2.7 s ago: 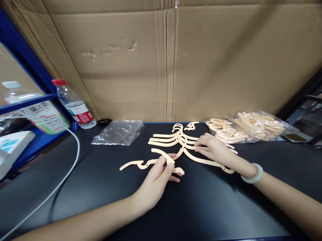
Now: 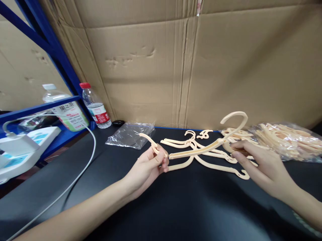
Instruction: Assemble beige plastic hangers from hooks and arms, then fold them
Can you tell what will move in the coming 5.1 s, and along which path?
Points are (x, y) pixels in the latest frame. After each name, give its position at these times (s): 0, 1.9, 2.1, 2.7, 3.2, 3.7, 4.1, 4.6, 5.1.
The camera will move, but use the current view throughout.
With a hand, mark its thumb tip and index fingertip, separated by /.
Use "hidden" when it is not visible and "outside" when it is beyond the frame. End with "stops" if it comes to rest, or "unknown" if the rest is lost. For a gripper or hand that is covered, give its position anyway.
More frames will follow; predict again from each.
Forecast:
beige plastic hanger: (224, 140) (212, 137) (203, 150) (200, 158) (199, 157) stops
beige hanger end piece: (153, 145) (158, 150) (155, 175) (153, 168) (154, 160) (158, 160) (157, 161) (154, 169) (154, 169)
left hand: (167, 150)/(163, 157) (185, 186)/(182, 186) (188, 226)/(202, 232) (186, 208)/(190, 185) (184, 208)/(190, 180) (182, 203)/(189, 179) (183, 201)/(189, 178) (187, 212)/(202, 195) (185, 212)/(202, 197)
right hand: (234, 153)/(230, 153) (226, 155)/(225, 154) (218, 165)/(221, 167) (217, 171)/(216, 173) (220, 166)/(210, 161) (220, 165)/(211, 162) (216, 165)/(211, 166) (224, 143)/(219, 142) (208, 133)/(203, 132)

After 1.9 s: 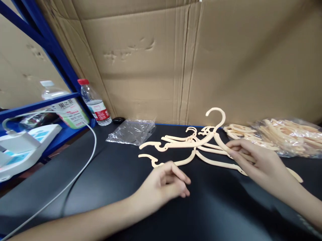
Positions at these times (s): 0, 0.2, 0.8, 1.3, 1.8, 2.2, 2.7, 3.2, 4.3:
beige plastic hanger: (214, 133) (204, 146) (201, 155) (200, 153) stops
beige hanger end piece: (157, 146) (153, 172) (153, 165) (153, 157) (157, 156) (156, 157) (153, 166) stops
beige hanger end piece: (204, 132) (204, 132) (204, 132) (204, 132) (204, 132) (204, 132) (204, 132) (205, 130) (219, 136)
left hand: (185, 183)/(182, 183) (189, 222)/(203, 229) (186, 204)/(191, 182) (184, 204)/(190, 177) (183, 199)/(190, 175) (184, 198)/(190, 174) (188, 208)/(203, 191) (186, 208)/(203, 193) (192, 193)/(199, 181)
right hand: (228, 151)/(227, 150) (220, 161)/(223, 163) (218, 167)/(218, 170) (222, 163)/(212, 157) (221, 162)/(213, 159) (217, 161)/(212, 163) (225, 139)/(220, 138) (209, 129)/(204, 128) (222, 133)/(224, 133)

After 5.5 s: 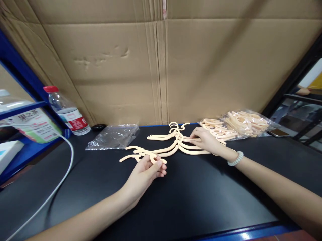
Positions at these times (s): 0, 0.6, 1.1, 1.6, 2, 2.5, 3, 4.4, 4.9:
beige plastic hanger: (177, 135) (177, 125) (188, 119) (195, 125) (196, 132) (198, 133) (197, 135) (190, 137) (187, 137)
beige hanger end piece: (151, 157) (151, 156) (148, 156) (134, 149) (136, 146) (140, 147) (140, 149) (138, 151) (138, 153)
left hand: (166, 161)/(160, 162) (167, 161)/(160, 163) (166, 163)/(161, 164) (154, 151)/(150, 153) (151, 148)/(149, 153) (153, 151)/(151, 155) (154, 152)/(152, 157) (151, 154)/(147, 158) (152, 155)/(146, 159)
right hand: (190, 139)/(191, 141) (196, 129)/(196, 131) (205, 126)/(199, 126) (204, 138)/(202, 141) (204, 143)/(205, 148) (204, 144)/(204, 147) (205, 143)/(203, 146) (202, 144)/(200, 147) (201, 145)/(199, 149)

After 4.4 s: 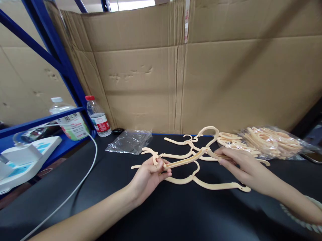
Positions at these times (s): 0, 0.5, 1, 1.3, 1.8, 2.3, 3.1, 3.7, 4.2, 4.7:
beige plastic hanger: (205, 149) (203, 149) (204, 148) (204, 148) (205, 148) (203, 149) (205, 150) (201, 148) (202, 142) (197, 156)
beige hanger end piece: (155, 157) (154, 159) (155, 158) (155, 158) (155, 158) (155, 159) (156, 159) (151, 157) (149, 157) (146, 178)
left hand: (166, 162)/(162, 166) (166, 163)/(161, 167) (165, 163)/(161, 167) (165, 163)/(162, 166) (165, 163)/(162, 167) (166, 164)/(163, 167) (168, 166)/(163, 168) (168, 161)/(160, 165) (166, 157)/(163, 157) (176, 200)/(197, 203)
right hand: (219, 159)/(216, 162) (217, 160)/(215, 163) (218, 159)/(215, 162) (218, 158)/(215, 161) (218, 159)/(215, 162) (218, 159)/(215, 162) (219, 160)/(215, 160) (216, 161)/(212, 162) (215, 158)/(212, 158) (212, 169)/(215, 175)

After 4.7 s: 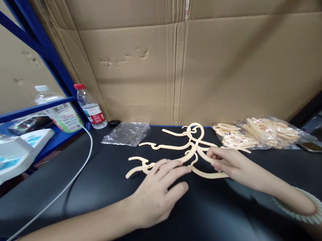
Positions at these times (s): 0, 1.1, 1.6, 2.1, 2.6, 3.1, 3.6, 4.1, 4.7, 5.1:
beige plastic hanger: (192, 167) (194, 167) (194, 161) (195, 164) (198, 159) (200, 163) (198, 149) (198, 145) stops
beige plastic hanger: (196, 147) (201, 169) (202, 163) (205, 169) (207, 165) (211, 170) (208, 154) (205, 149) (202, 147) (200, 149)
beige hanger end piece: (143, 161) (155, 154) (153, 154) hidden hidden hidden hidden hidden hidden hidden
beige hanger end piece: (142, 169) (141, 169) (137, 170) (143, 154) hidden hidden hidden hidden hidden hidden
left hand: (174, 191)/(195, 193) (174, 179)/(179, 176) (173, 174)/(177, 169) (158, 174)/(167, 174) (160, 161)/(158, 168) (159, 167)/(158, 174) (162, 154)/(161, 158) (164, 150)/(165, 145) (164, 155)/(166, 149) (164, 154)/(164, 155)
right hand: (210, 160)/(213, 166) (212, 179)/(211, 175) (211, 173)/(212, 171) (209, 175)/(209, 172) (209, 164)/(210, 170) (215, 169)/(211, 172) (209, 160)/(205, 162) (215, 155)/(209, 146) (217, 153)/(212, 149) (217, 154)/(216, 153)

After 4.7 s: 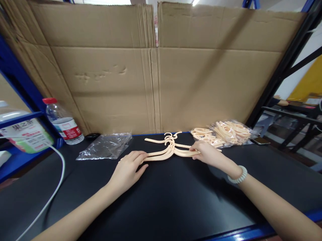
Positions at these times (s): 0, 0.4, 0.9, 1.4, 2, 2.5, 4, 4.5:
beige plastic hanger: (172, 150) (169, 151) (167, 156) stops
beige plastic hanger: (174, 152) (171, 154) (169, 164) stops
beige plastic hanger: (170, 139) (170, 139) (170, 139) (170, 139) (170, 139) (170, 139) (172, 120) (185, 113)
beige hanger end piece: (176, 135) (176, 135) (176, 135) (176, 136) (183, 127) (151, 165) (144, 164) (137, 159)
left hand: (146, 164)/(149, 158) (146, 163)/(147, 164) (156, 178)/(160, 177) (155, 181)/(160, 183) (160, 177)/(165, 175) (153, 162)/(154, 168) (157, 168)/(154, 168) (150, 164)/(150, 166)
right hand: (194, 156)/(190, 152) (194, 157)/(193, 156) (185, 140)/(179, 136) (176, 138)/(175, 138) (185, 127)/(183, 128) (156, 169)/(159, 166) (180, 134)/(181, 130) (189, 134)/(187, 129)

